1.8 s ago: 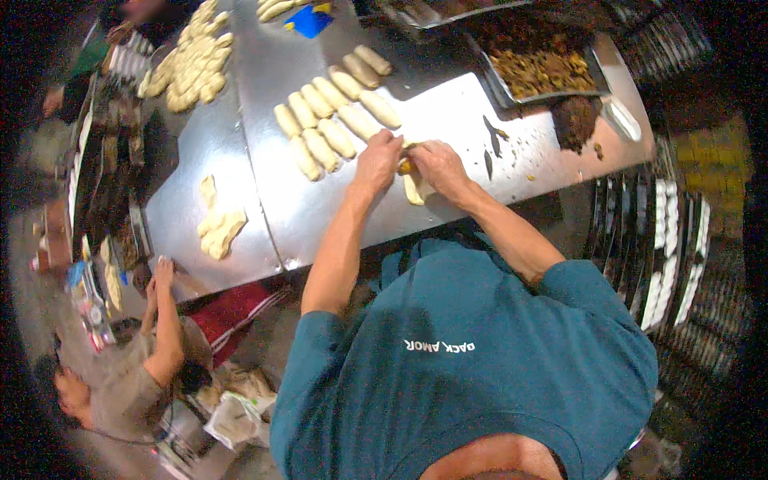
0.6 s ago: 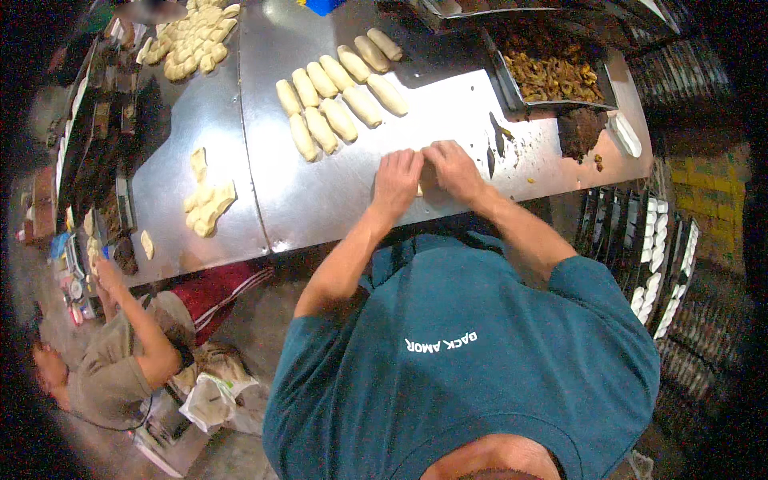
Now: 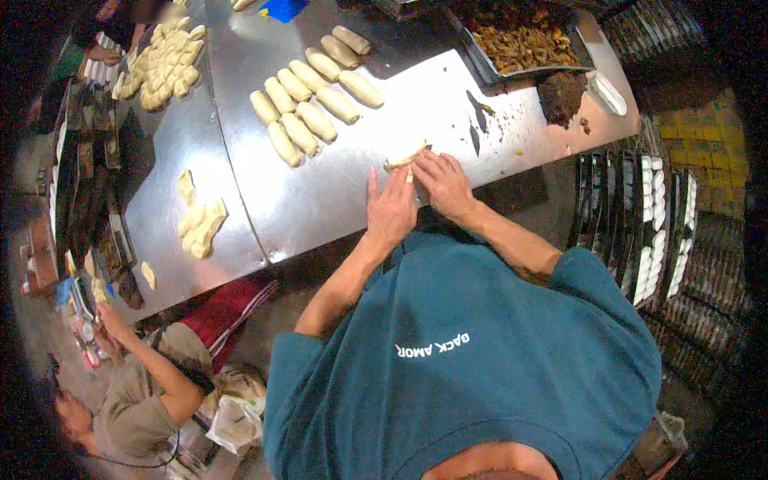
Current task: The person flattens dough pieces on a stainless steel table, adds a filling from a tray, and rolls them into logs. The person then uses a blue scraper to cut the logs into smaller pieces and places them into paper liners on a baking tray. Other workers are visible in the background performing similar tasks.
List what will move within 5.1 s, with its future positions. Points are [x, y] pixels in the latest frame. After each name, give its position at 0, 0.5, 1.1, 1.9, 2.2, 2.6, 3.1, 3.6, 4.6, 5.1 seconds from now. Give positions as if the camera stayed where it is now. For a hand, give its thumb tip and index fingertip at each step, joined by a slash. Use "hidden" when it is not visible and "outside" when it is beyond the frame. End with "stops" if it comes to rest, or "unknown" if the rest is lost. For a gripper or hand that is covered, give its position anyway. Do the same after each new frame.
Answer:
filled dough log: [408, 157] [412, 171] [400, 201] [390, 79] [371, 75] [353, 77] stops
left hand: [407, 198]/[410, 175] [412, 207]/[413, 190] [395, 210]/[393, 194] [356, 199]/[355, 189] [362, 213]/[361, 206] [287, 225]/[278, 216] [240, 104]/[245, 96] [282, 13]/[282, 19] [256, 14]/[260, 19] [276, 14]/[282, 16]
right hand: [425, 182]/[415, 165] [434, 193]/[425, 172] [403, 193]/[392, 179] [392, 93]/[399, 66] [379, 90]/[377, 68] [311, 79]/[314, 63] [305, 5]/[311, 3] [303, 2]/[308, 8] [294, 5]/[291, 11] [285, 4]/[287, 7]

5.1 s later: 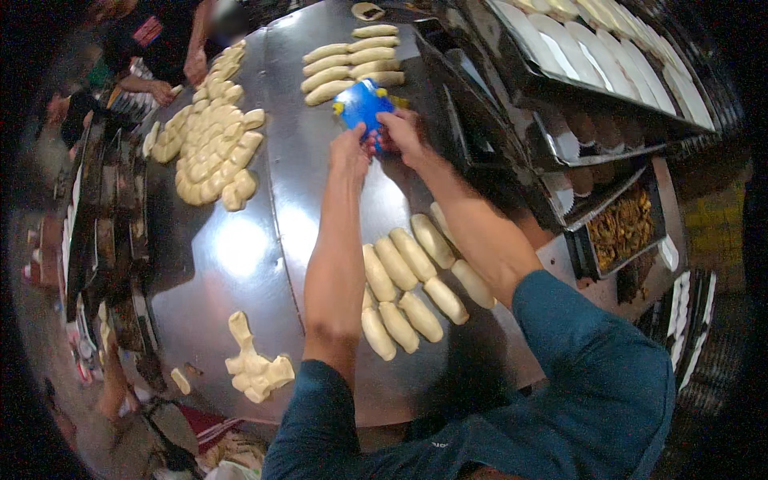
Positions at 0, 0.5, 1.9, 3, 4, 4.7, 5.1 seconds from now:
blue dough scraper: [362, 107] [395, 105] [437, 315] [395, 270] [441, 269] [484, 264] [457, 232]
left hand: [359, 122]/[366, 126] [345, 252]/[356, 245] [385, 345]/[350, 326] [372, 386]/[345, 381] unknown
right hand: [376, 115]/[377, 118] [416, 126]/[423, 125] [455, 312]/[454, 292] [420, 267]/[422, 250] [455, 257]/[454, 244] [504, 258]/[504, 248] [479, 230]/[486, 215]

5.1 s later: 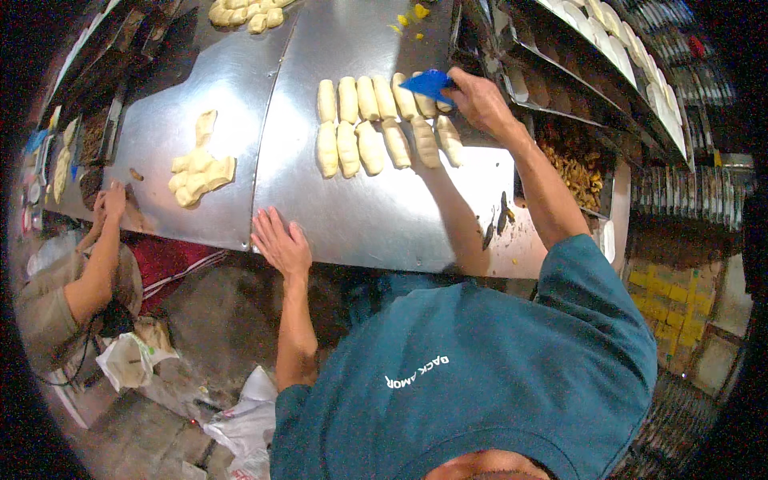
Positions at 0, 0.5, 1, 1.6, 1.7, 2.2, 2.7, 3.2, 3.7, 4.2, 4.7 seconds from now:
blue dough scraper: [428, 85] [415, 75] [386, 56] [355, 83] [354, 83] [331, 63] [314, 90] [320, 77] [349, 40] stops
right hand: [446, 93]/[455, 85] [430, 77]/[438, 69] [403, 58]/[407, 51] [373, 80]/[378, 72] [370, 80]/[374, 73] [353, 64]/[356, 55] [338, 94]/[338, 88] [337, 76]/[336, 69] [349, 32]/[360, 22] [471, 148]/[468, 131] [452, 147]/[447, 135]

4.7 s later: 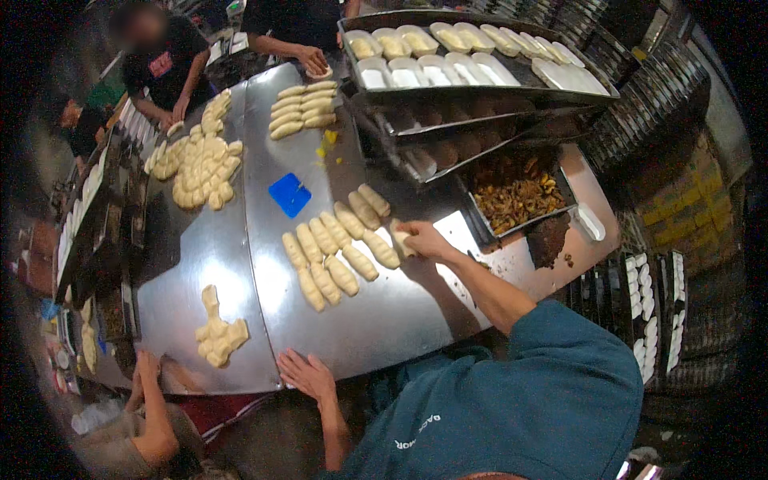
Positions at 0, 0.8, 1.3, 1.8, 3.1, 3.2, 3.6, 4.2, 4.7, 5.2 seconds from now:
filled dough log: [402, 239] [370, 76] [375, 77] stops
filled dough log: [380, 248] [380, 248] [373, 243] [417, 176] [414, 82] stops
filled dough log: [360, 262] [360, 262] [360, 262] [360, 262] [358, 260] [369, 266] [456, 64] hidden hidden hidden
filled dough log: [342, 275] [342, 275] [342, 275] [342, 275] [342, 275] [342, 275] [342, 275] [342, 275] [338, 269] [382, 288]
right hand: [406, 240]/[398, 232] [369, 80]/[370, 81] [379, 257]/[370, 249] [422, 178]/[406, 161] [357, 266]/[352, 255] [368, 264]/[362, 257] [448, 56]/[452, 42] [424, 72]/[429, 68] [346, 279]/[333, 263] [383, 291]/[372, 281]

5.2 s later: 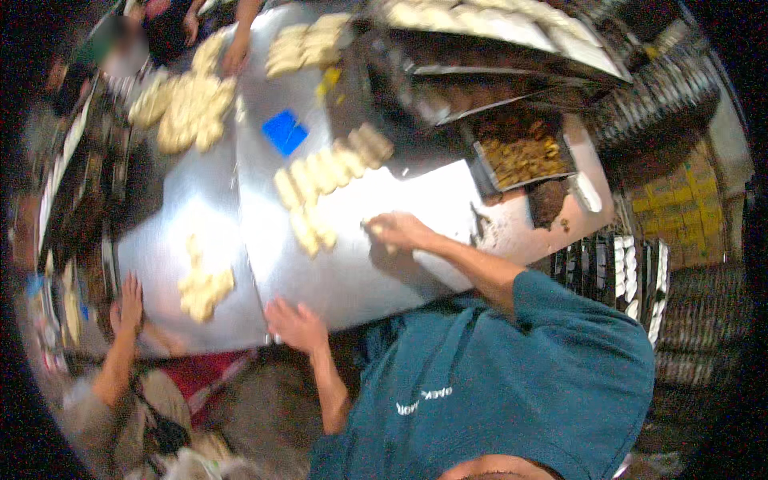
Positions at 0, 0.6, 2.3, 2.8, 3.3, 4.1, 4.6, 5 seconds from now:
filled dough log: [382, 233] [506, 28] [511, 33] stops
filled dough log: [320, 227] [320, 227] [467, 136] [526, 38] [539, 39] stops
filled dough log: [304, 233] [304, 233] [304, 233] [304, 233] [304, 233] [548, 106] [549, 45] [556, 47]
left hand: [299, 306]/[276, 298] [290, 309]/[269, 301] [293, 308]/[272, 302] [286, 313]/[268, 306] [297, 308]/[275, 302] [342, 290]/[315, 279] [350, 285]/[326, 277] [360, 280]/[335, 274]
right hand: [383, 236]/[371, 225] [499, 31]/[494, 15] [477, 147]/[465, 133] [527, 49]/[518, 38] [342, 217]/[333, 203] [550, 114]/[541, 87] [557, 56]/[549, 39] [539, 55]/[539, 40]

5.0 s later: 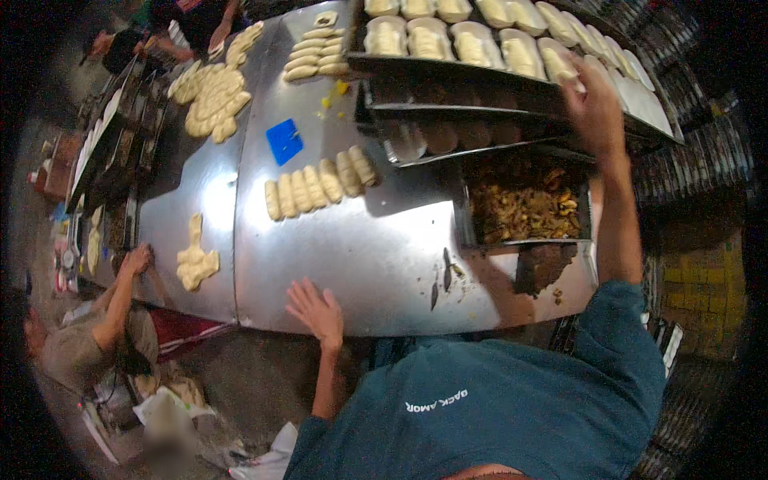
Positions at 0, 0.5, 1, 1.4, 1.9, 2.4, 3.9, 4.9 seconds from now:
filled dough log: [362, 166] [377, 158] [403, 205] [570, 147] [611, 87] [625, 92] stops
filled dough log: [348, 173] [348, 173] [348, 173] [348, 173] [348, 173] [348, 173] [637, 96] [639, 100]
left hand: [326, 291]/[305, 279] [341, 287]/[320, 272] [342, 290]/[321, 274] [326, 293]/[309, 278] [319, 294]/[301, 279] [334, 291]/[315, 276] [610, 93]/[604, 72] [362, 260]/[359, 245]
right hand: [554, 87]/[560, 66] [373, 155]/[377, 142] [399, 225]/[392, 212] [578, 183]/[573, 147] [619, 104]/[604, 85] [378, 192]/[366, 176] [630, 93]/[628, 85] [372, 195]/[366, 181]

